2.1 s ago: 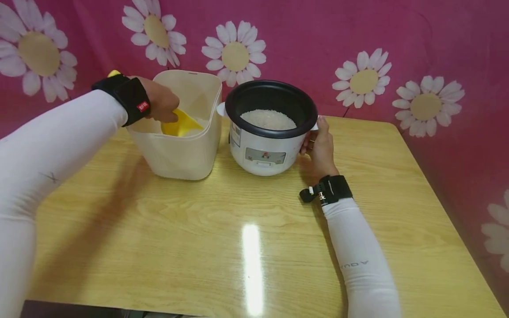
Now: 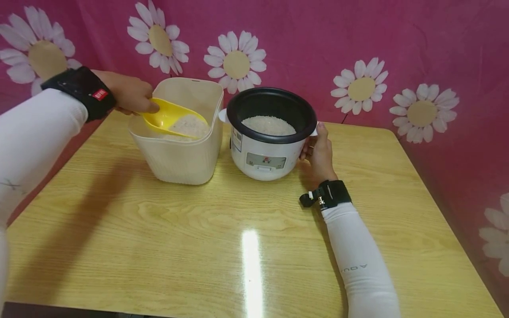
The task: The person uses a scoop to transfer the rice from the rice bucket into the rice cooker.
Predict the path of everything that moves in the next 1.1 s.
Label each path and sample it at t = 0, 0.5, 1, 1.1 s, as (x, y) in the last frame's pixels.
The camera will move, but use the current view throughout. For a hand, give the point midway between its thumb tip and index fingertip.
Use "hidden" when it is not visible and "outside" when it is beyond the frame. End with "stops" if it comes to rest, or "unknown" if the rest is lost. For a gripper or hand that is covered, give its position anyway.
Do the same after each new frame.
yellow plastic rice scoop: (161, 114) (157, 102) (160, 93) (165, 91)
left hand: (160, 116) (153, 106) (156, 99) (163, 97)

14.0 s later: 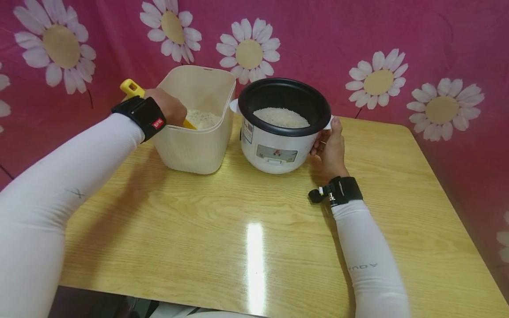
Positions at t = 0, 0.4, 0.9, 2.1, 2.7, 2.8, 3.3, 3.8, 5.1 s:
left hand: (177, 129) (177, 129) (177, 129) (178, 130) (179, 130) (180, 130) (181, 134) (184, 135) (187, 118)

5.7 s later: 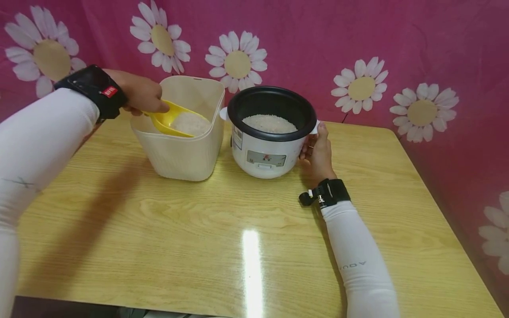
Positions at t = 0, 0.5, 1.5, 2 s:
yellow plastic rice scoop: (166, 116) (158, 110) (152, 89) (178, 79)
left hand: (167, 117) (157, 110) (149, 95) (176, 80)

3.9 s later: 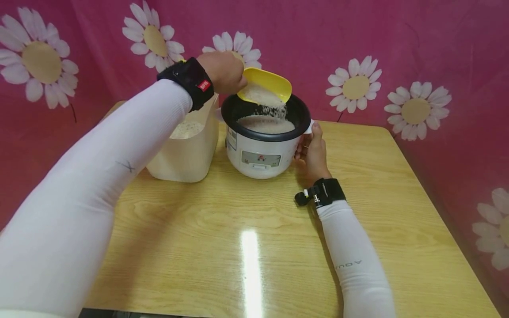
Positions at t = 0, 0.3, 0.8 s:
yellow plastic rice scoop: (251, 83) (249, 79) (246, 69)

